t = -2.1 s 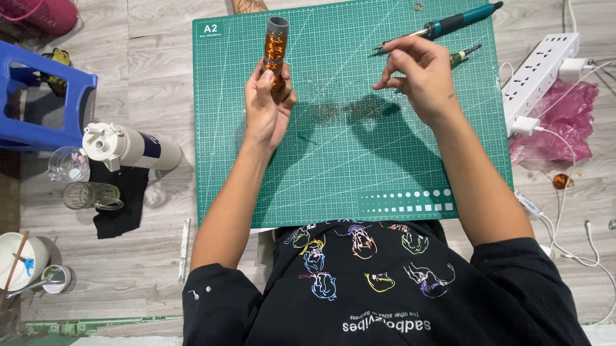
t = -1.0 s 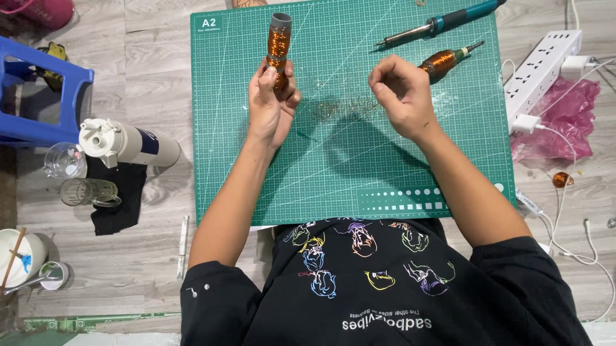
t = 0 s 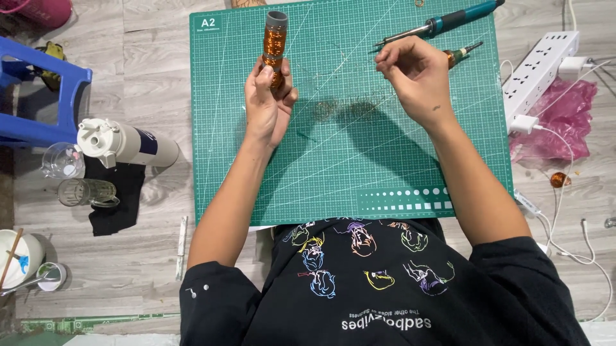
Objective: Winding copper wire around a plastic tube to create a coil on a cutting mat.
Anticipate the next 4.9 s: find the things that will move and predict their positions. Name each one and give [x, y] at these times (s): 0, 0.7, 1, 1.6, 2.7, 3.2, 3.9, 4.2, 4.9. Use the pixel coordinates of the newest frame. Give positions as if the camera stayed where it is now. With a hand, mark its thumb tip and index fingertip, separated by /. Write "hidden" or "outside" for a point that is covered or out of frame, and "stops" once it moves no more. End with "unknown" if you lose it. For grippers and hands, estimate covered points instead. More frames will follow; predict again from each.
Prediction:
right hand: [380, 64]/[387, 65] [402, 70]/[386, 71] [385, 65]/[378, 57] [391, 51]/[391, 51] [386, 56]/[385, 67] [383, 66]/[380, 46] [379, 60]/[383, 32] [379, 59]/[380, 40] [390, 60]/[401, 59]

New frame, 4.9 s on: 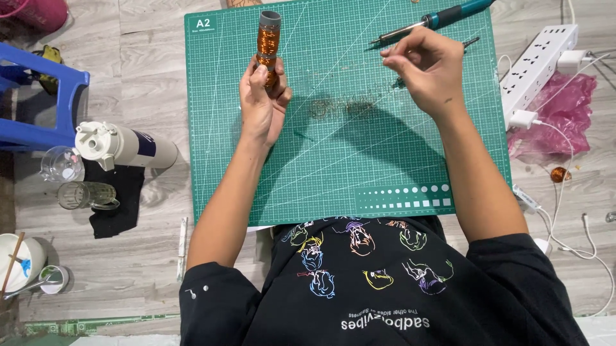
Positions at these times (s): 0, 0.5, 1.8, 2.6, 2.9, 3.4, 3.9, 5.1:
right hand: [385, 59]/[395, 57] [406, 36]/[414, 27] [382, 59]/[384, 62] [383, 51]/[384, 54] [387, 50]/[388, 49] [401, 51]/[388, 51] [383, 66]/[384, 70] [403, 48]/[397, 32]

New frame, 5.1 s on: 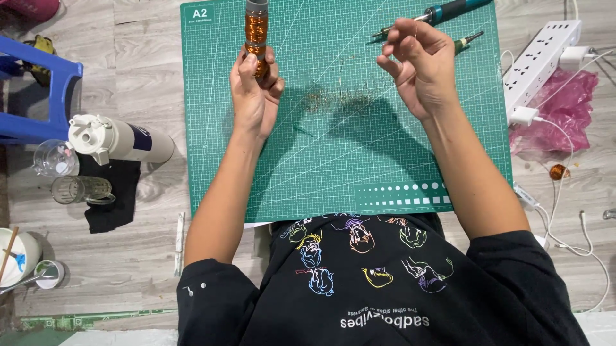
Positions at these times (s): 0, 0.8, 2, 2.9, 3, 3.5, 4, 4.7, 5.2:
gray plastic tube wound with copper wire: [256, 37] [256, 39] [261, 38] [242, 33] [235, 31] [182, 26] [216, 29] [231, 37] [234, 34]
loose tangle of thin copper wire: [337, 99] [336, 100] [336, 97] [360, 93] [366, 91] [386, 100] [380, 92] [368, 96] [366, 99]
left hand: [254, 57]/[258, 41] [254, 58]/[258, 41] [259, 57]/[264, 45] [239, 47]/[249, 40] [235, 46]/[243, 40] [185, 42]/[192, 35] [218, 49]/[216, 26] [231, 54]/[239, 35] [234, 52]/[237, 29]
right hand: [406, 41]/[400, 24] [393, 42]/[391, 11] [420, 24]/[405, 38] [428, 79]/[427, 115] [422, 106]/[414, 128] [418, 126]/[411, 138] [387, 130]/[374, 130] [295, 78]/[300, 80] [267, 48]/[256, 35]

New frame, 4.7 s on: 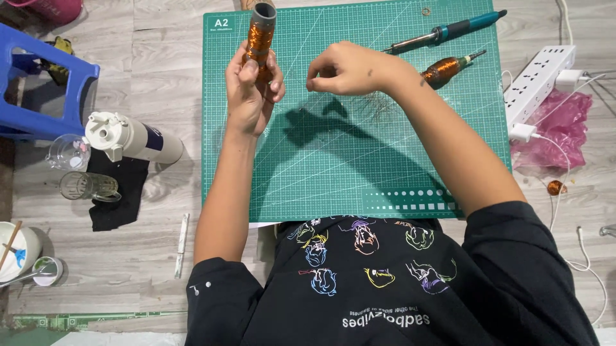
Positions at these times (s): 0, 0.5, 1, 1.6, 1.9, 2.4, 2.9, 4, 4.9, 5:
gray plastic tube wound with copper wire: [259, 43] [261, 41] [301, 58] [324, 90] [347, 117] [348, 104] [339, 86] [337, 83] [336, 93] [337, 93]
loose tangle of thin copper wire: [382, 106] [379, 109] [387, 97] [357, 74] [361, 74] [359, 74] hidden [368, 74] [360, 71] [360, 71]
left hand: [258, 59]/[265, 42] [261, 57]/[264, 37] [300, 74]/[301, 54] [317, 102]/[319, 81] [336, 127]/[344, 107] [339, 121]/[350, 94] [337, 99]/[343, 78] [335, 100]/[334, 73] [339, 109]/[343, 86] [340, 110]/[343, 88]
right hand: [313, 85]/[316, 88] [292, 56]/[281, 43] [319, 75]/[312, 73] [346, 86]/[342, 87] [359, 88]/[353, 92] [361, 95]/[353, 96] [351, 93]/[349, 96] [343, 95]/[341, 92] [342, 97]/[343, 100] [342, 97]/[343, 100]

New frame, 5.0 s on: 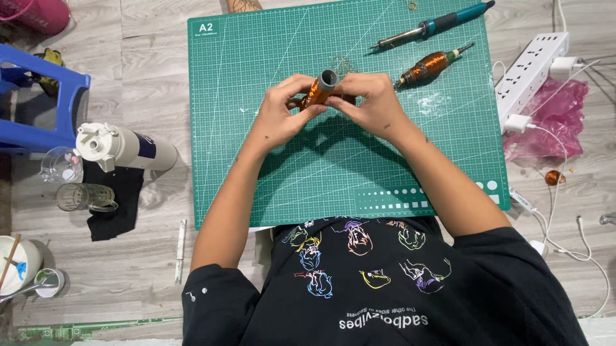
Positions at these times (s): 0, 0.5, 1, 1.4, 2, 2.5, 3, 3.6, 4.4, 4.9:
gray plastic tube wound with copper wire: [320, 90] [310, 84] [300, 80] [297, 79] [299, 81] [305, 84] [309, 85] stops
loose tangle of thin copper wire: [341, 67] [341, 66] [342, 76] [342, 73] [344, 67] [351, 78] [348, 74] [347, 68] [348, 72] [343, 67]
left hand: [324, 108]/[326, 85] [317, 96]/[320, 80] [312, 88]/[316, 73] [306, 87]/[311, 72] [306, 87]/[312, 79] [314, 94]/[320, 80] [317, 94]/[323, 82] [323, 99]/[327, 81] stops
right hand: [325, 94]/[326, 97] [323, 109]/[321, 86] [321, 127]/[316, 110] [332, 100]/[327, 86] [357, 64]/[343, 68] [375, 53]/[369, 62] [372, 68]/[363, 36] [385, 46]/[372, 65] [384, 53]/[353, 49] [379, 51]/[359, 69]

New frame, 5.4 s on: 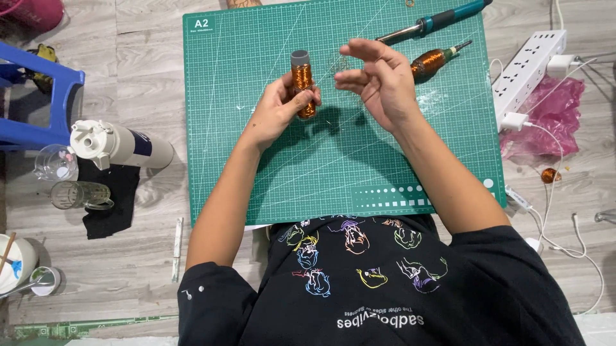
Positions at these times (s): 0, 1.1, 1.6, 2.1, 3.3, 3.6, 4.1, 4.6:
gray plastic tube wound with copper wire: [303, 84] [314, 96] [356, 130] [293, 80] [310, 104] [333, 119] [333, 115] [319, 84]
loose tangle of thin copper wire: [340, 66] [342, 81] [355, 81] [354, 83] [343, 79] [344, 71] [338, 72] [344, 72]
left hand: [314, 93]/[316, 79] [307, 111]/[312, 89] [344, 126]/[348, 111] [287, 96]/[290, 69] [306, 118]/[307, 97] [323, 128]/[328, 111] [329, 125]/[340, 101] [323, 99]/[323, 76]
right hand: [365, 60]/[352, 40] [339, 117]/[340, 125] [360, 46]/[356, 49] [323, 130]/[318, 129] [330, 110]/[323, 111] [346, 90]/[339, 90] [345, 92]/[341, 88] [339, 97]/[333, 93]

